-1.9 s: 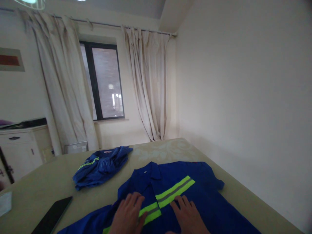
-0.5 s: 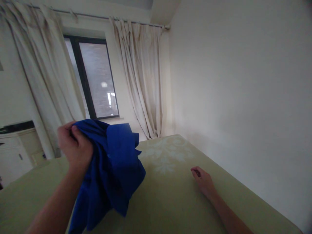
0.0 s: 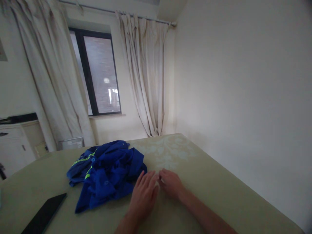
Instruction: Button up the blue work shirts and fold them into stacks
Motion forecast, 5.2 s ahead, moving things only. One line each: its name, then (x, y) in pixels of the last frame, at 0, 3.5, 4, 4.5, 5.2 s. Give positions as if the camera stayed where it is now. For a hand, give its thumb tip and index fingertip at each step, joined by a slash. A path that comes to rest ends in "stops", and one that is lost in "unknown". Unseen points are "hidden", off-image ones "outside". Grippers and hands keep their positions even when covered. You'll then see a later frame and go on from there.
blue work shirt with neon stripes: (111, 177) (164, 185) (161, 185) (159, 185) (159, 188)
left hand: (153, 188)/(158, 176) (127, 185)/(124, 176) (121, 176)/(122, 177) (111, 174)/(107, 170) (111, 175)/(110, 180)

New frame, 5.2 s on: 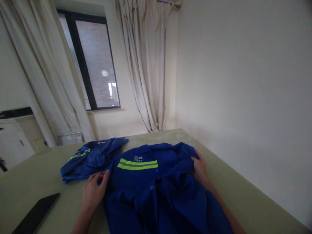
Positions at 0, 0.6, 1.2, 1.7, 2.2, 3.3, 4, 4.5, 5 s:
blue work shirt with neon stripes: (158, 187) (157, 196) (153, 180) (155, 185) (149, 185) (157, 176) (156, 177) (155, 177) (154, 176)
left hand: (107, 174)/(106, 178) (123, 184)/(125, 186) (105, 153)/(101, 141) unknown

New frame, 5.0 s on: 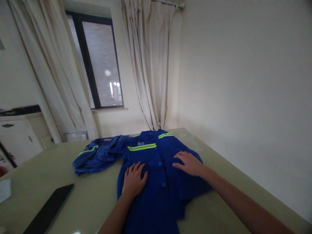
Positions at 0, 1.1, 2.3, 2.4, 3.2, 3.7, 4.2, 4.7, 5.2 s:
left hand: (146, 172)/(144, 164) outside/(144, 206) (149, 175)/(151, 178) (149, 175)/(150, 175) (159, 191)/(165, 186) (155, 191)/(159, 184) (158, 186)/(161, 182) (157, 185)/(158, 182) (157, 186)/(157, 182)
right hand: (173, 162)/(174, 159) (220, 186)/(211, 180) (168, 176)/(172, 178) (169, 205)/(169, 191) (172, 176)/(168, 173) (161, 191)/(157, 182) (160, 181)/(162, 184) (158, 186)/(163, 186) (158, 184)/(159, 185)

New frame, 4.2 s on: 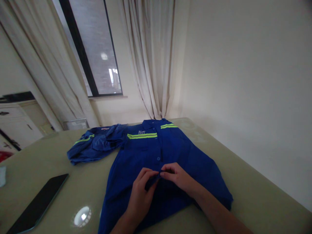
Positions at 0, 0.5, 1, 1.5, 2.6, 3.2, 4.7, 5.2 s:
blue work shirt with neon stripes: (159, 166) (159, 166) (159, 165) (159, 166) (163, 174) (164, 172) (160, 165) (160, 167)
left hand: (156, 178)/(159, 174) (156, 177)/(157, 174) (156, 179)/(155, 173) (155, 179)/(156, 177) (162, 220)/(169, 225) (162, 189)/(162, 192) (151, 179)/(155, 174) (156, 182)/(156, 179)
right hand: (159, 174)/(161, 177) (156, 178)/(161, 179) (157, 176)/(158, 178) (157, 175)/(157, 175) (211, 210)/(186, 195) (178, 173)/(174, 175) (157, 179)/(156, 177) (157, 180)/(157, 180)

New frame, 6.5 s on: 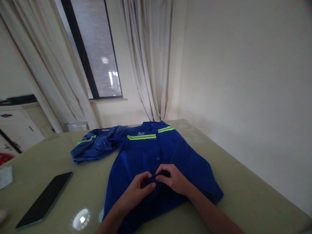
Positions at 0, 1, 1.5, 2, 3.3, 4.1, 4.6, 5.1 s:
left hand: (156, 183)/(154, 180) (163, 194)/(163, 202) (159, 179)/(161, 179) (164, 171)/(163, 170) (160, 173)/(162, 170) (160, 171)/(164, 170) (160, 170)/(160, 171) (160, 172)/(165, 174)
right hand: (155, 178)/(156, 177) (168, 181)/(162, 172) (163, 169)/(165, 165) (159, 167)/(164, 167) (163, 167)/(167, 172) (172, 164)/(174, 169) (174, 161)/(173, 163) (166, 159)/(165, 163)

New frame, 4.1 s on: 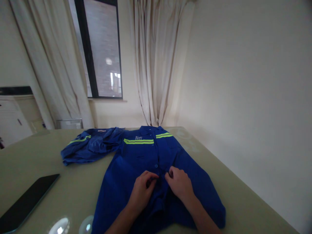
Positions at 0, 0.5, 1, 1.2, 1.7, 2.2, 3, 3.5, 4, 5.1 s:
blue work shirt with neon stripes: (156, 171) (157, 170) (157, 169) (156, 170) (155, 168) (155, 168) (155, 168) (155, 168) (156, 169) (158, 180)
right hand: (168, 173)/(170, 178) (171, 169)/(169, 172) (163, 167)/(162, 171) (157, 176)/(157, 171) (157, 177)/(155, 172) (157, 174)/(156, 175) (156, 176)/(155, 177) (157, 177)/(155, 178) (156, 176)/(157, 176) (209, 204)/(204, 205)

